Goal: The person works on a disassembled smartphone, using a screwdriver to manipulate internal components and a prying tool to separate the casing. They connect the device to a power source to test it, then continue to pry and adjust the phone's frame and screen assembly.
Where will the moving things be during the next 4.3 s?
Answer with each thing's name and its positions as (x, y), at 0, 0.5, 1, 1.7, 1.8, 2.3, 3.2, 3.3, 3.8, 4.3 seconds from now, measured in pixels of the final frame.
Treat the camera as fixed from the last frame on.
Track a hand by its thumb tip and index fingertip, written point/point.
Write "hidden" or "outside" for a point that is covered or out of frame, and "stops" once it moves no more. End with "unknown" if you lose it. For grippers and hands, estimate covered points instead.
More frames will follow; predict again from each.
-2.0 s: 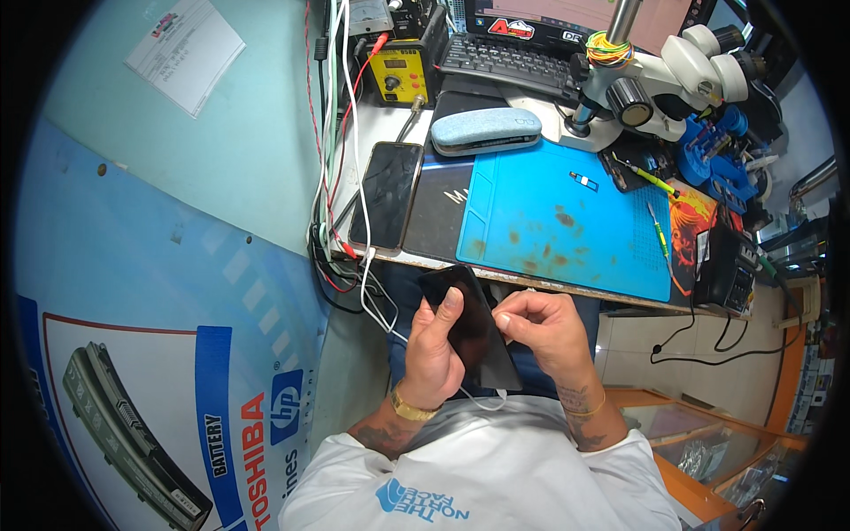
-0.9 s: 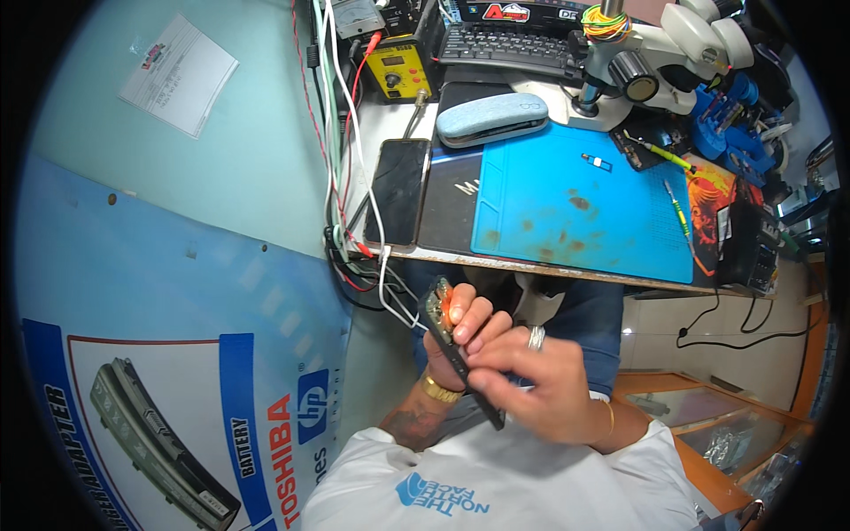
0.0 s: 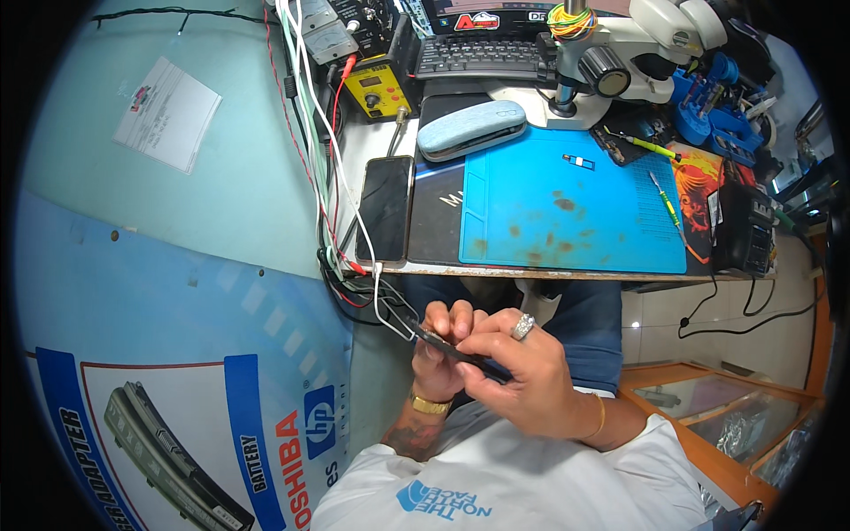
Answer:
opened black smartphone: (458, 354) (484, 335) (489, 343) (481, 332) (487, 319) (480, 307) (363, 235) (401, 230) (551, 213) (548, 222)
white charging cable: (398, 332) (402, 332) (408, 337) (402, 333) (405, 338) (413, 349) (434, 358) (465, 362) stops
yellow-green screwdriver: (649, 146) (649, 146) (649, 146) (649, 146) (649, 146) (649, 146) (649, 146) (649, 146) (635, 146) (679, 182)
left hand: (427, 348)/(440, 331) (488, 319)/(489, 304) (478, 303)/(491, 310) (476, 304)/(480, 297) (479, 303)/(483, 284) (433, 295)/(506, 261) (341, 236)/(370, 176) (459, 249)/(453, 189) (575, 251)/(580, 211) (600, 199)/(596, 178)
right hand: (463, 370)/(464, 347) (506, 325)/(501, 312) (519, 330)/(509, 334) (503, 355)/(501, 344) (510, 345)/(507, 336) (510, 334)/(495, 327) (472, 370)/(475, 346) (554, 297)/(553, 279) (656, 155)/(647, 148) (690, 203)/(691, 195)

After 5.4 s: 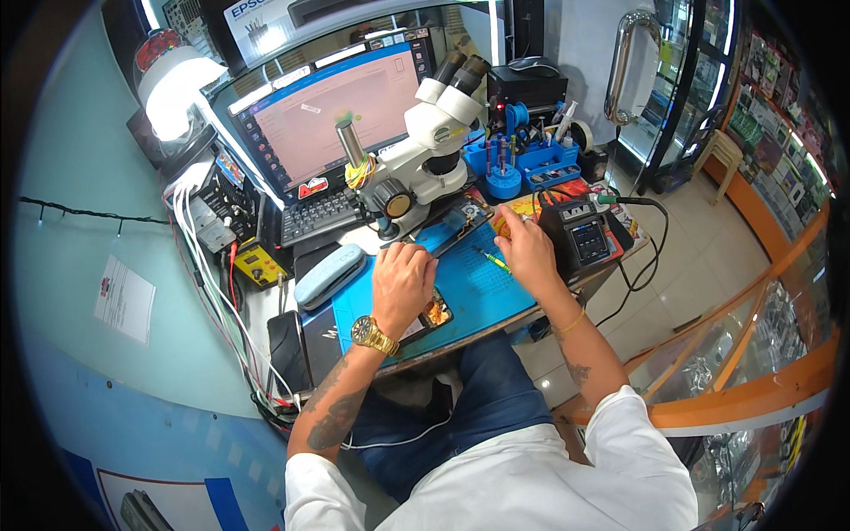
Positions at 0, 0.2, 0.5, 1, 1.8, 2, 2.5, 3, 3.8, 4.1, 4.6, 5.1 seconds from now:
opened black smartphone: (422, 319) (422, 319) (422, 319) (422, 319) (422, 319) (422, 319) (422, 319) (422, 319) (405, 320) stops
black phone midframe: (450, 227) (451, 230) (450, 225) (416, 241) (384, 347) (391, 351) (411, 327) (401, 306) (401, 306) (404, 303) (410, 299) (411, 299)
left hand: (434, 263)/(428, 262) (432, 262)/(426, 261) (431, 263)/(424, 261) (383, 298)/(379, 296) (329, 367)/(336, 373) (331, 361)/(339, 368) (407, 365)/(383, 318) (402, 336)/(393, 305) (401, 331)/(392, 309) (405, 326)/(395, 305) stops
right hand: (498, 239)/(503, 206) (490, 234)/(496, 199) (486, 227)/(482, 209) (509, 235)/(502, 223) (512, 224)/(499, 212) (485, 243)/(481, 226) (445, 299)/(438, 288) (445, 271)/(438, 263) (453, 316)/(441, 306) (458, 318)/(442, 305) (452, 319)/(440, 310) (447, 320)/(435, 311)

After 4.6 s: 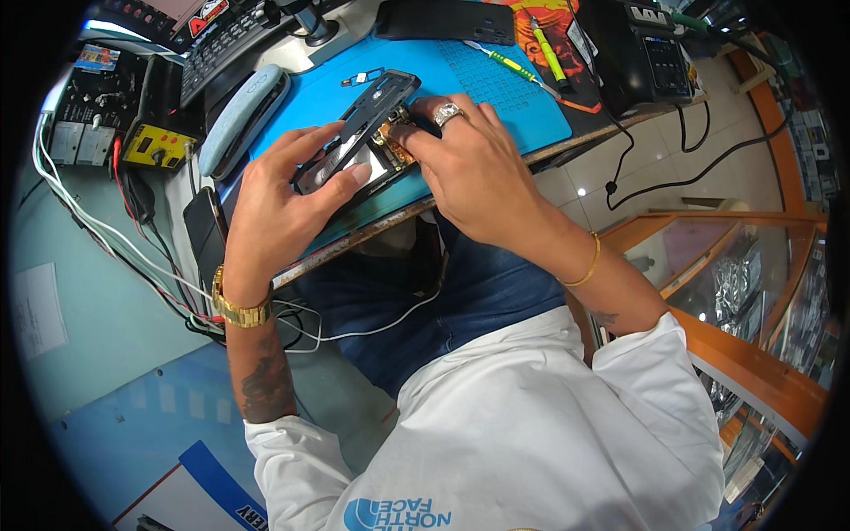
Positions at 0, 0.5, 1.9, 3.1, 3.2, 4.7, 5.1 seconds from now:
opened black smartphone: (369, 163) (371, 163) (373, 155) (373, 152) (374, 153) (323, 139) (299, 156)
black phone midframe: (359, 129) (361, 127) (373, 119) (371, 124) (372, 126) (306, 126) (278, 134)
left hand: (360, 173)/(340, 130) (361, 172)/(339, 133) (367, 170)/(344, 144) (370, 176)/(338, 142) (369, 180)/(337, 144) (313, 185)/(287, 121) (278, 228)/(302, 147)
right hand: (435, 155)/(413, 140) (425, 156)/(406, 142) (420, 143)/(410, 140) (432, 154)/(402, 141) (437, 156)/(410, 140) (325, 243)/(336, 152) (317, 259)/(302, 170)

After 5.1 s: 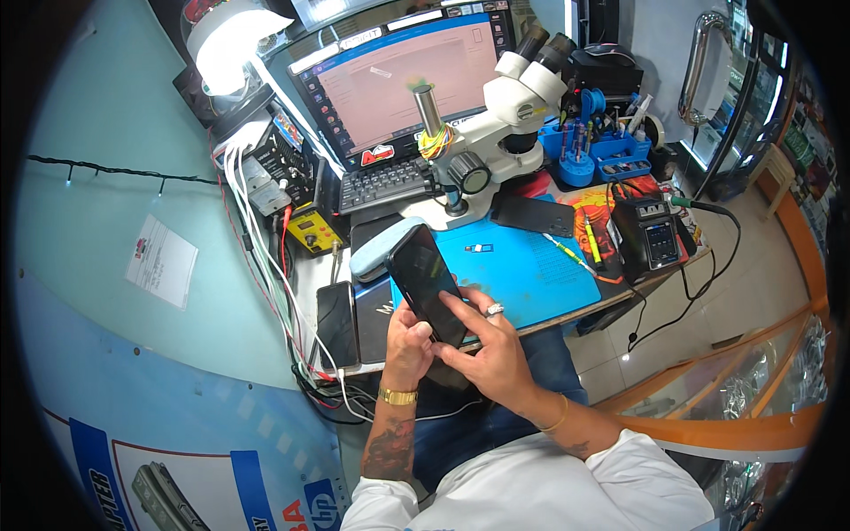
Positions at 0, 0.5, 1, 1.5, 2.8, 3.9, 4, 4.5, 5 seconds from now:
opened black smartphone: (429, 285) (433, 288) (432, 294) (447, 293) (443, 326) (463, 313) (460, 308) (464, 299) (451, 299)
black phone midframe: (433, 268) (411, 267) hidden hidden (443, 319) (461, 306) (459, 301) (455, 298) (451, 295)
left hand: (426, 323)/(440, 281) (391, 299)/(419, 268) (407, 320)/(415, 281) (397, 317)/(400, 284) (425, 330)/(426, 316) (427, 327)/(426, 311) (432, 326)/(429, 306) (467, 304)/(466, 285) (453, 307)/(444, 283)
right hand: (439, 349)/(447, 295) (453, 340)/(449, 290) (448, 355)/(448, 300) (478, 331)/(461, 294) (470, 322)/(460, 311) (508, 300)/(504, 284) (508, 297)/(505, 283) (482, 302)/(467, 282) (479, 300)/(469, 281)

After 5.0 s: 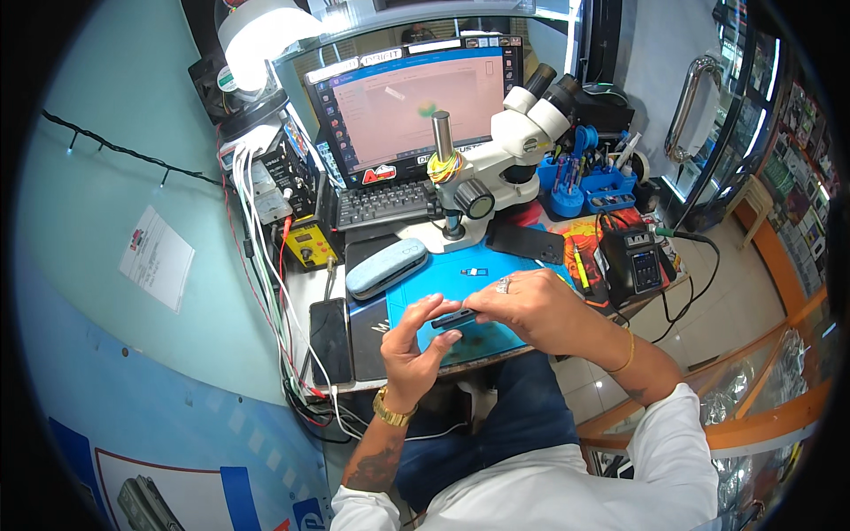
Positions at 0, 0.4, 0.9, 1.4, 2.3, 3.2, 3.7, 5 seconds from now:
opened black smartphone: (454, 319) (441, 319) (392, 352) (453, 332) (442, 335) (436, 343) (428, 345) (450, 339)
black phone midframe: (454, 315) (438, 312) (445, 320) (452, 327) hidden hidden hidden (449, 335)
left hand: (454, 327)/(447, 303) (424, 325)/(418, 312) (394, 359)/(384, 343) (431, 345)/(426, 327) (434, 347)/(432, 332) stops
right hand: (483, 320)/(473, 302) (462, 322)/(454, 302) (419, 347)/(407, 333) (488, 328)/(486, 314) (463, 338)/(450, 323) (457, 338)/(448, 331) (458, 335)/(447, 333) (506, 332)/(487, 319)

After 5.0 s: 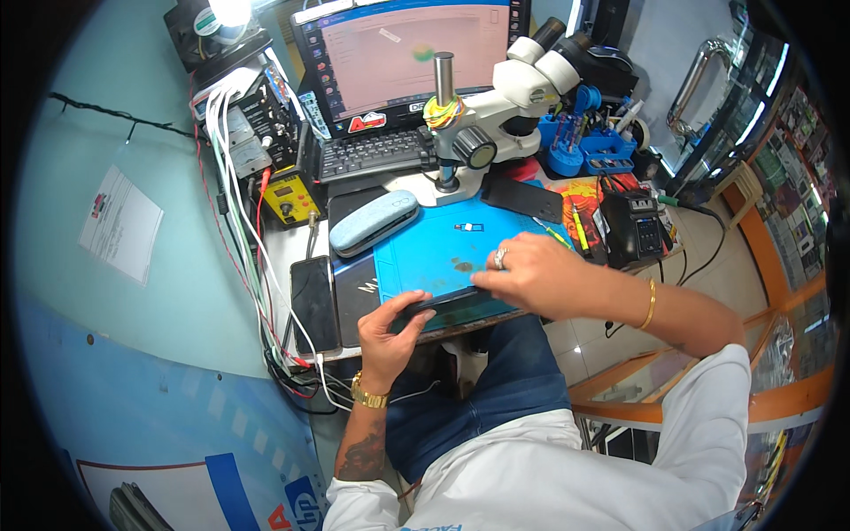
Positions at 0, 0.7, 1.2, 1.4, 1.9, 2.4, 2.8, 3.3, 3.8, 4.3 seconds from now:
opened black smartphone: (445, 300) (455, 296) (456, 289) (457, 285) (435, 299) (449, 281) (459, 294) (488, 285) (425, 278) (458, 275)
black phone midframe: (444, 296) (454, 289) (455, 282) (456, 279) (451, 277) (446, 274) (460, 290) (489, 280) (475, 277) (460, 274)
left hand: (429, 313)/(423, 298) (424, 310)/(420, 294) (415, 315)/(410, 297) (417, 312)/(413, 294) (430, 305)/(426, 293) (420, 301)/(412, 287) (434, 329)/(430, 323) (484, 334)/(477, 316) (392, 298)/(436, 280) (445, 317)/(446, 287)
right hand: (505, 293)/(485, 279) (487, 296)/(475, 260) (510, 279)/(503, 265) (504, 270)/(498, 254) (459, 300)/(451, 288) (480, 267)/(477, 243) (496, 278)/(489, 250) (510, 285)/(490, 243) (454, 285)/(474, 219) (483, 293)/(498, 224)

